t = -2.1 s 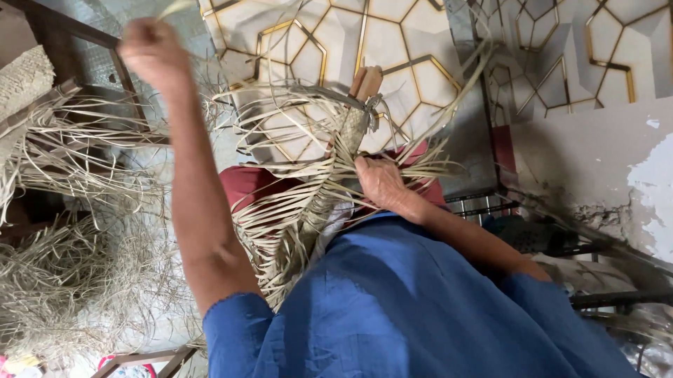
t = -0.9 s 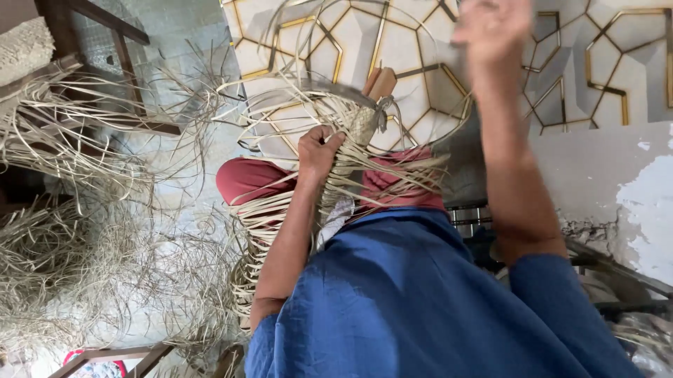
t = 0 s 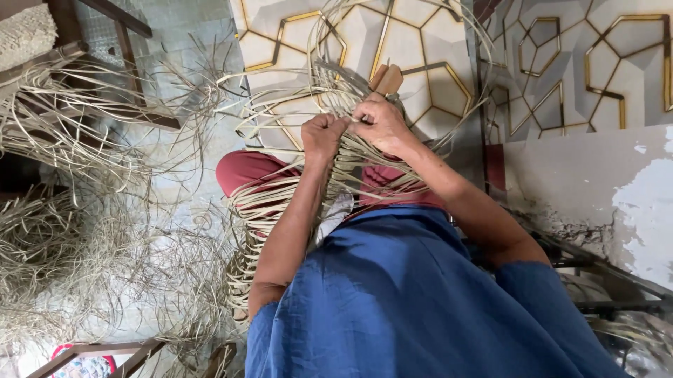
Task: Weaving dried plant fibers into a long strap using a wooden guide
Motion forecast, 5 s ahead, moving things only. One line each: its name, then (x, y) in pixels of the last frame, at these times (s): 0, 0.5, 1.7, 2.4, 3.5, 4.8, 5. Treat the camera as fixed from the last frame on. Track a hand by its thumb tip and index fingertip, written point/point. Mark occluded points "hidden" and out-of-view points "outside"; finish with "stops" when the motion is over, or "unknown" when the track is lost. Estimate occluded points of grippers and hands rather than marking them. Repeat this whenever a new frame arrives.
left hand: (343, 118)/(338, 128) (332, 109)/(340, 127) (171, 139)/(148, 148) (347, 131)/(343, 136) (333, 126)/(341, 134) (321, 138)/(331, 144) (318, 136)/(333, 143)
right hand: (350, 129)/(356, 122) (349, 138)/(344, 119) (354, 138)/(360, 98) (355, 142)/(365, 101) (436, 18)/(448, 14) (370, 83)/(375, 88) (371, 76)/(377, 79)

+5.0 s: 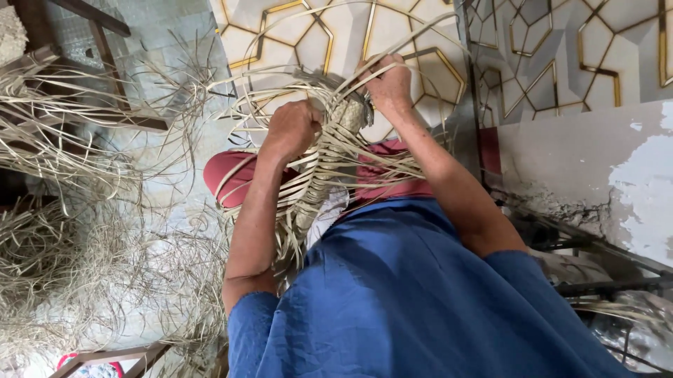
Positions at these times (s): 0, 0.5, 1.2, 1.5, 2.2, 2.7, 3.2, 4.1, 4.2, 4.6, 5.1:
left hand: (309, 131)/(324, 137) (323, 128)/(329, 132) (331, 125)/(331, 131) (334, 130)/(333, 133) (337, 132)/(334, 133) (331, 125)/(333, 132) (337, 125)/(330, 132) (337, 123)/(336, 131) (337, 122)/(339, 129) (342, 117)/(338, 125) (339, 114)/(334, 126)
right hand: (360, 65)/(366, 68) (346, 114)/(349, 118) (344, 123)/(343, 125) (348, 142)/(350, 141) (345, 95)/(338, 93) (340, 131)/(345, 128) (356, 140)/(362, 136) (340, 109)/(336, 107) (347, 113)/(343, 109) (374, 100)/(389, 102) (463, 50)/(501, 10)

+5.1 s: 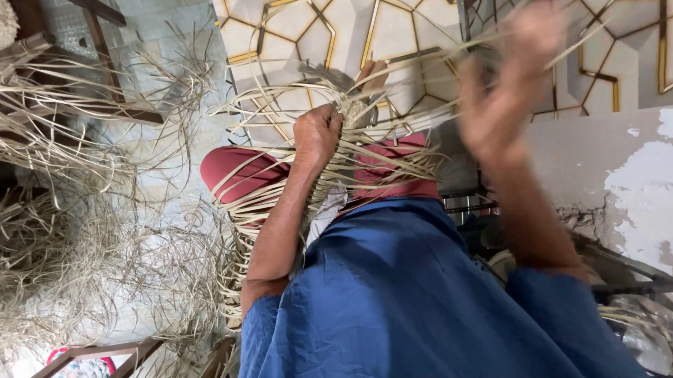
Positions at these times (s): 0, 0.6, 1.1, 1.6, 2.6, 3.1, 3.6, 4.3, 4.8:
woven fiber strap on wooden guide: (340, 160) (337, 166) (338, 166) (329, 168) (338, 157) (338, 154) (339, 156) (333, 162) (330, 163)
gray metal clamp tool: (333, 78) (333, 78) (333, 78) (333, 78) (332, 72) (372, 50) (381, 58) (386, 68) (386, 68)
left hand: (339, 114)/(334, 125) (343, 118)/(339, 117) (344, 120)/(340, 114) (312, 82)/(314, 87) (344, 120)/(329, 130) (341, 115)/(326, 130) (339, 117)/(326, 131) (345, 122)/(333, 119) (339, 118)/(329, 124)
right hand: (467, 53)/(507, 14) (341, 150)/(365, 112) (350, 150)/(354, 147) (351, 161)/(359, 162) (345, 102)/(352, 92) (364, 59)/(376, 48) (380, 65)/(379, 59) (348, 113)/(344, 109) (344, 116)/(339, 115)

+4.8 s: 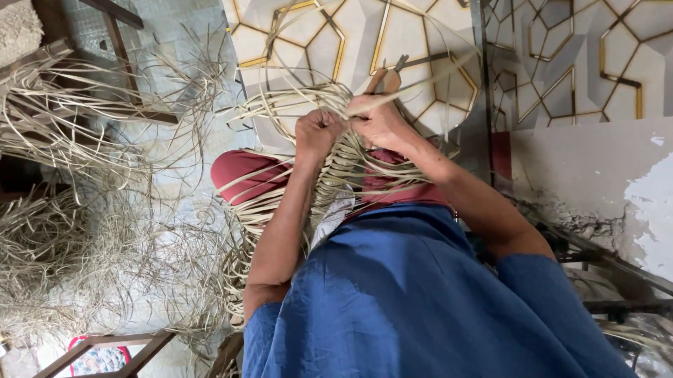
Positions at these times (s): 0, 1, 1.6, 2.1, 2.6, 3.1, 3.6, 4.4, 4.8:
left hand: (346, 123)/(337, 129) (351, 118)/(346, 121) (67, 140)/(1, 202) (336, 128)/(321, 126) (335, 131)/(336, 136) (330, 131)/(341, 135) (339, 129)/(341, 135) (342, 135)/(338, 139) (342, 134)/(334, 138)
right hand: (351, 122)/(346, 121) (353, 126)/(348, 117) (348, 121)/(345, 127) (357, 117)/(342, 109) (357, 119)/(341, 111) (345, 98)/(343, 98) (346, 153)/(349, 146) (362, 149)/(364, 146) (358, 97)/(346, 83)

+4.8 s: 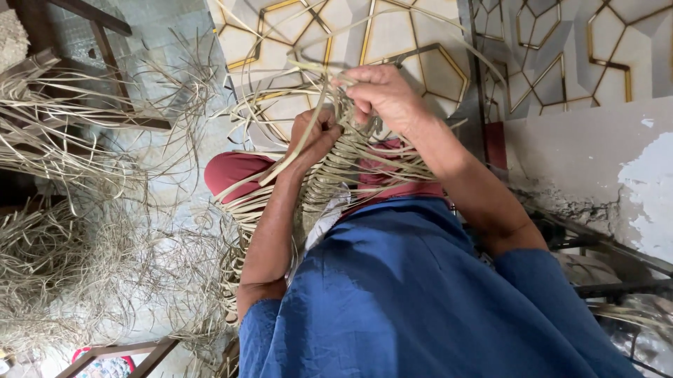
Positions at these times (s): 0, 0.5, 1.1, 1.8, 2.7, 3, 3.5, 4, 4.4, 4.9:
left hand: (335, 130)/(327, 134) (336, 122)/(335, 131) (344, 123)/(335, 132) (341, 121)/(339, 128) (344, 120)/(337, 126) (334, 120)/(330, 122) (340, 121)/(334, 126) (343, 120)/(336, 128) (310, 85)/(311, 92) (145, 111)/(134, 115)
right hand: (348, 91)/(336, 78) (339, 137)/(347, 134) (355, 143)/(363, 148) (348, 108)/(348, 102) (346, 141)/(359, 137) (354, 126)/(354, 123) (547, 55)/(603, 29) (355, 171)/(371, 126) (360, 161)/(366, 158) (362, 162)/(366, 157)

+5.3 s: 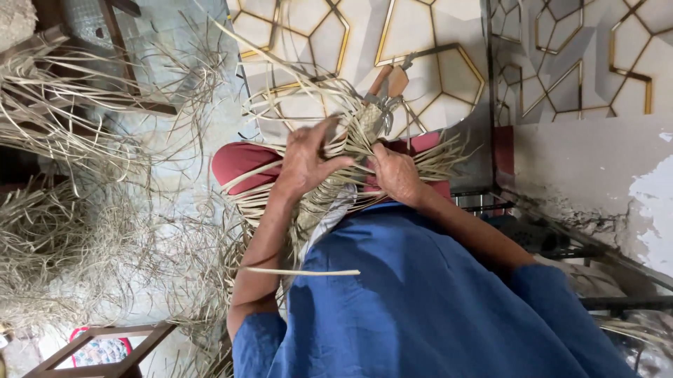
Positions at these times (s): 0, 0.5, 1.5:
left hand: (354, 162)/(335, 122) (325, 133)/(321, 137) (355, 119)/(339, 116)

